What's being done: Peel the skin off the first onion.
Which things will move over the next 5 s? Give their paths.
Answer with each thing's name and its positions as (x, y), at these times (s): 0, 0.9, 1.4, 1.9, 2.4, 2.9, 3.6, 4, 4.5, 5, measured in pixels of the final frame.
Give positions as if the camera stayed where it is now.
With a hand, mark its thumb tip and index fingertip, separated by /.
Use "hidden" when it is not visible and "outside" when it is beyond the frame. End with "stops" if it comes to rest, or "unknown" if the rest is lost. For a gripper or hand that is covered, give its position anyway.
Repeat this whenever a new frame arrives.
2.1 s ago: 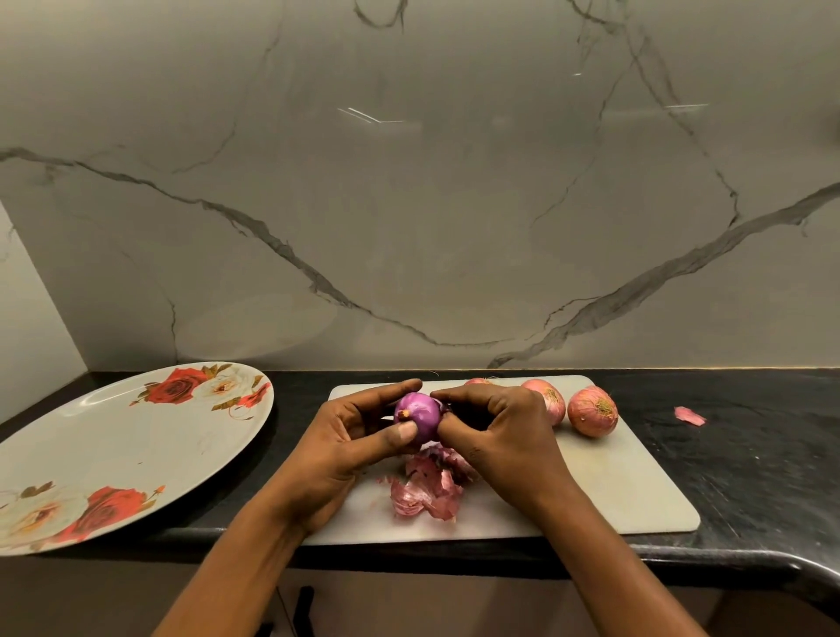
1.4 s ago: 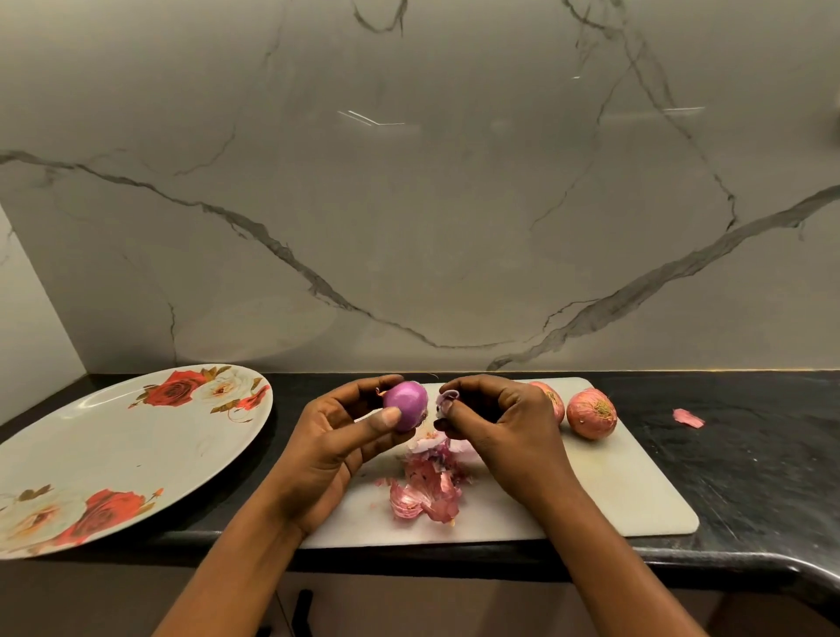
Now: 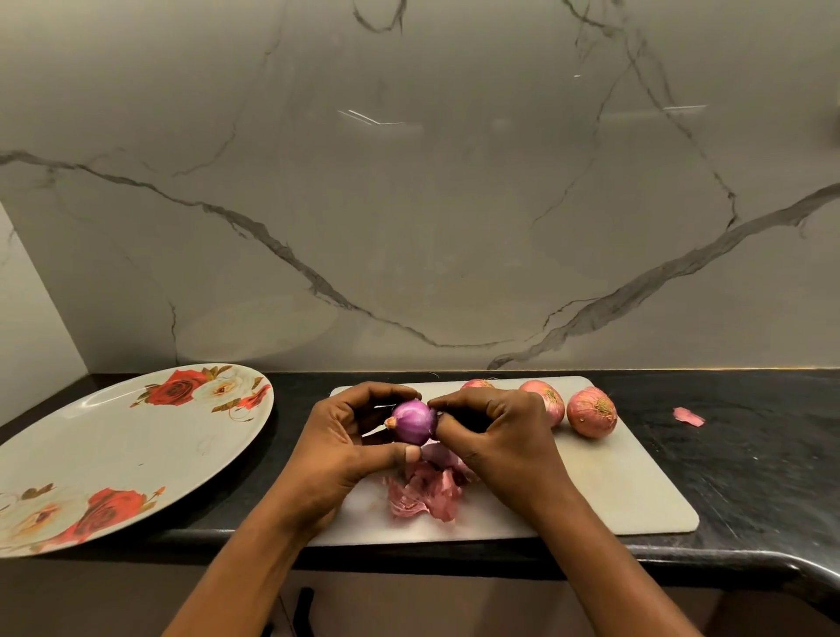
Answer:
small purple peeled onion: (412, 422) (408, 419) (388, 407) (399, 418) (395, 413) (399, 415) (396, 415) (391, 415) (404, 429) (397, 411)
left hand: (415, 462)/(411, 398) (417, 461)/(409, 385) (400, 451)/(389, 372) (407, 462)/(403, 380) (405, 457)/(399, 380) (404, 455)/(400, 377) (402, 456)/(398, 376) (394, 459)/(389, 367) (398, 468)/(399, 371) (404, 450)/(393, 373)
right hand: (444, 416)/(432, 402) (442, 413)/(427, 390) (436, 421)/(428, 402) (429, 418)/(421, 391) (428, 413)/(422, 415) (428, 424)/(419, 400) (430, 419)/(420, 396) (446, 401)/(441, 389) (431, 411)/(425, 407) (466, 416)/(443, 418)

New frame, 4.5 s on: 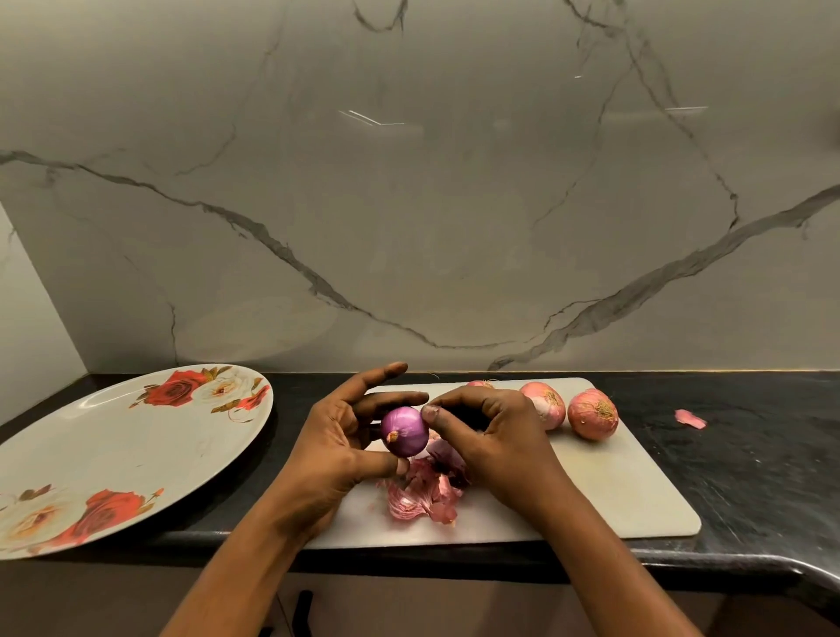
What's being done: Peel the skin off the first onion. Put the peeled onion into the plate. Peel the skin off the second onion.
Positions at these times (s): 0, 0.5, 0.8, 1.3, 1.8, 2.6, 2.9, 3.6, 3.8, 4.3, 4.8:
small purple peeled onion: (404, 431) (397, 413) (390, 392) (214, 394) (159, 452) stops
small pink-skinned onion: (480, 385) (480, 385) (480, 385) (480, 385) (480, 385) (480, 385) (477, 401) (446, 383) (442, 372) (440, 367) (438, 364)
left hand: (398, 470)/(399, 372) (404, 452)/(393, 374) (400, 415)/(385, 368) (232, 422)/(217, 368) (177, 473)/(169, 420) (381, 391)/(374, 366) (433, 375)/(433, 365) (452, 414)/(452, 362) (446, 401)/(444, 352) (436, 393)/(434, 345) (426, 369)/(439, 348)
right hand: (431, 413)/(425, 409) (467, 417)/(443, 420) (442, 407)/(429, 398) (427, 426)/(421, 409) (431, 427)/(422, 413) (464, 382)/(455, 375) (474, 406)/(467, 379) (437, 383)/(444, 368) (450, 379)/(441, 351) (466, 380)/(442, 349) (452, 378)/(446, 336)

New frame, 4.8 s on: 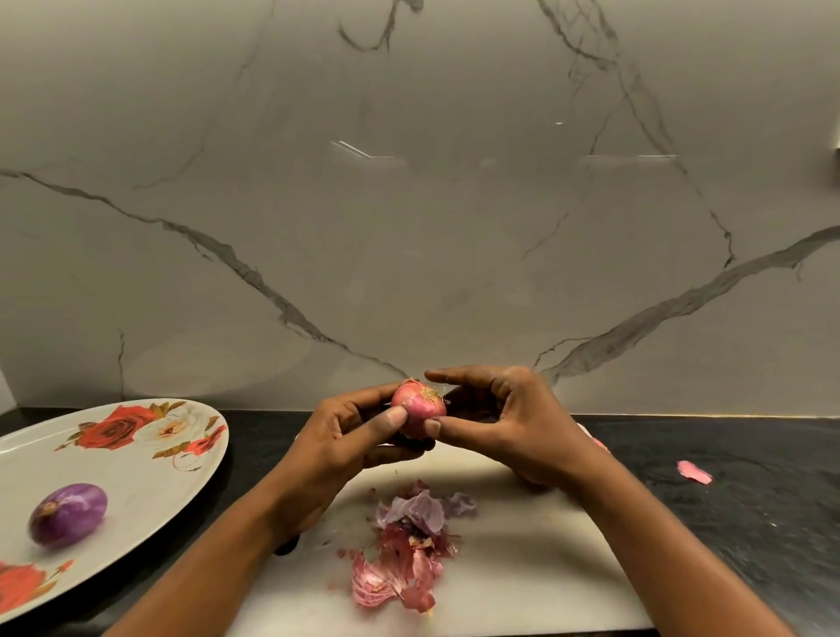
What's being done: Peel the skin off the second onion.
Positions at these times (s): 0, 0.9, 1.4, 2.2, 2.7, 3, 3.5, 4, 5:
small pink-skinned onion: (417, 407) (409, 417) (409, 421) (402, 413) (405, 424) (407, 425) (427, 411) (424, 432) (417, 409)
left hand: (404, 414)/(419, 389) (402, 431)/(423, 391) (413, 431)/(423, 397) (377, 391)/(410, 381) (380, 398)/(408, 403) (378, 393)/(400, 399) (396, 418)/(412, 428) (406, 429)/(425, 413) (388, 397)/(413, 406)
right hand: (433, 425)/(428, 376) (417, 444)/(413, 364) (424, 441)/(418, 388) (424, 434)/(425, 378) (414, 450)/(411, 383) (417, 450)/(416, 394) (426, 429)/(420, 383) (438, 393)/(436, 427) (420, 436)/(415, 386)

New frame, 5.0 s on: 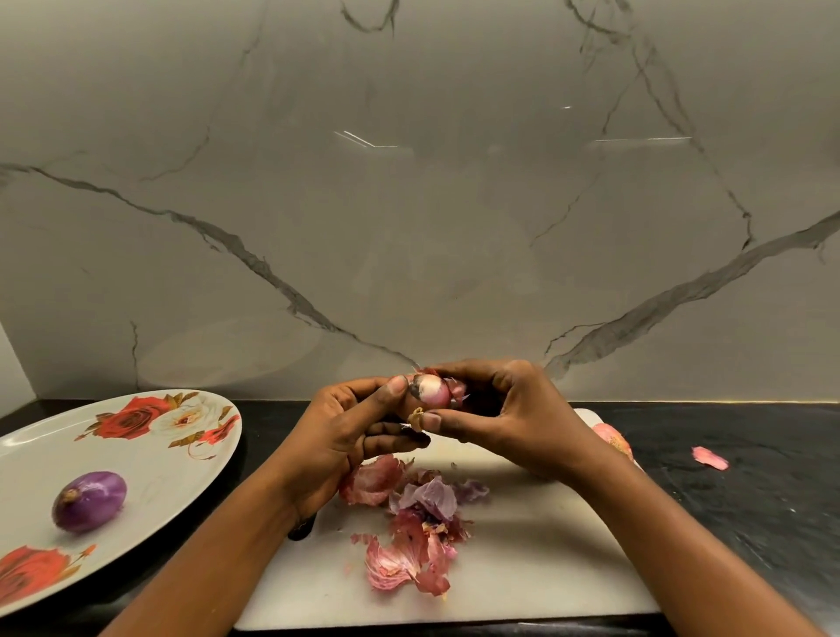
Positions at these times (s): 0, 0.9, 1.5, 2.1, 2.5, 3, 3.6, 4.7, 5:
small pink-skinned onion: (429, 395) (426, 400) (413, 386) (424, 391) (422, 401) (425, 404) (422, 407) (423, 412) (426, 425)
left hand: (399, 385)/(424, 393) (403, 391)/(432, 391) (403, 393)/(415, 374) (417, 403)/(425, 388) (409, 400)/(429, 379) (420, 427)/(433, 384) (416, 423)/(432, 380) (425, 426)/(429, 390) (426, 455)/(432, 401)
right hand: (431, 423)/(426, 373) (452, 375)/(433, 386) (451, 400)/(444, 390) (435, 414)/(432, 367) (428, 428)/(418, 363) (430, 422)/(422, 362) (439, 404)/(427, 369) (444, 400)/(446, 400) (439, 413)/(436, 411)

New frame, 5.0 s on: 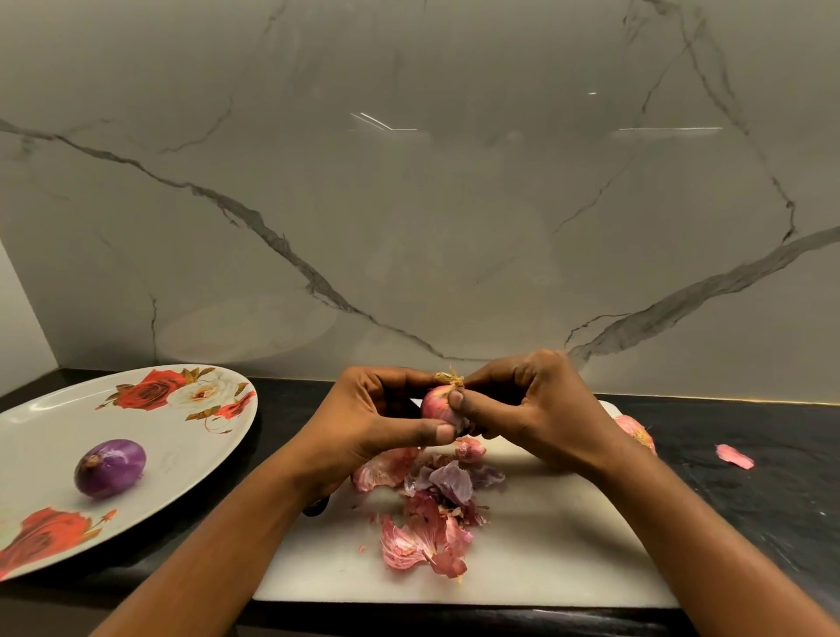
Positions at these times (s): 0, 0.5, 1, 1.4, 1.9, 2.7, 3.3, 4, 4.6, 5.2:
small pink-skinned onion: (445, 408) (443, 411) (444, 413) (444, 410) (444, 400) (444, 415) (444, 398) (440, 396) (429, 400) (426, 417)
left hand: (444, 438)/(451, 384) (439, 437)/(446, 385) (442, 441)/(443, 384) (440, 437)/(447, 384) (424, 405)/(454, 372) (447, 431)/(449, 389) (436, 419)/(450, 366) (432, 411)/(444, 360) (420, 398)/(442, 369) (449, 417)/(448, 397)
right hand: (459, 397)/(454, 395) (469, 404)/(456, 402) (460, 391)/(457, 411) (472, 385)/(477, 411) (480, 368)/(472, 383) (460, 379)/(465, 399) (468, 356)/(456, 376) (463, 370)/(443, 375) (456, 393)/(450, 355) (451, 396)/(441, 400)

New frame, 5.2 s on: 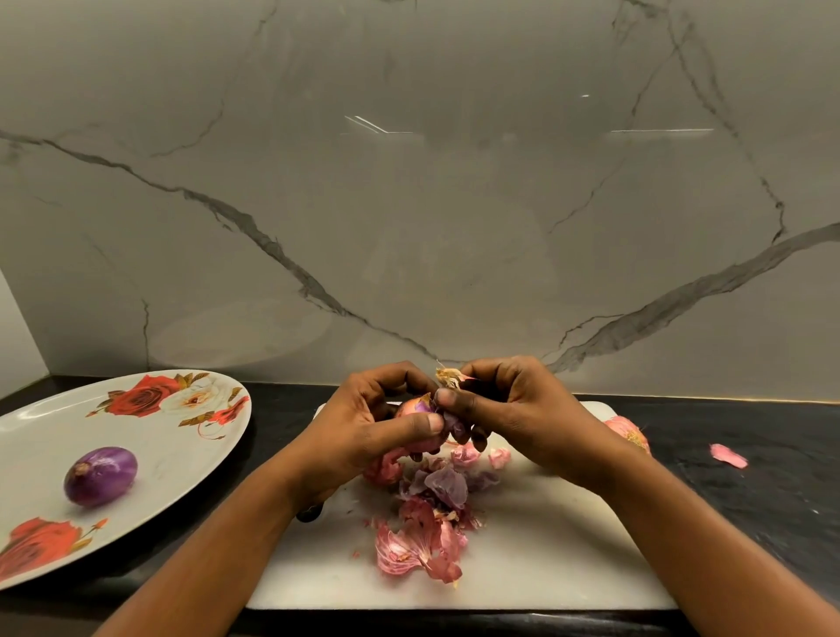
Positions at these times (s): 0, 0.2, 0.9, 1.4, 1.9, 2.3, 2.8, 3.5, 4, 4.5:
small pink-skinned onion: (420, 420) (419, 421) (411, 417) (415, 425) (415, 422) (418, 402) (423, 403) (423, 400) (423, 401) (427, 408)
left hand: (443, 420)/(442, 400) (438, 415)/(442, 401) (420, 409)/(439, 395) (433, 425)/(424, 386) (428, 418)/(425, 394) (435, 396)/(426, 375) (421, 391)/(429, 370) (432, 400)/(431, 369) (421, 406)/(430, 373) (435, 420)/(435, 382)
right hand: (445, 399)/(435, 403) (446, 396)/(440, 409) (452, 412)/(463, 413) (445, 408)/(439, 381) (458, 372)/(451, 393) (459, 399)/(467, 405) (453, 398)/(449, 382) (448, 403)/(441, 378) (453, 400)/(443, 375) (454, 395)/(446, 391)

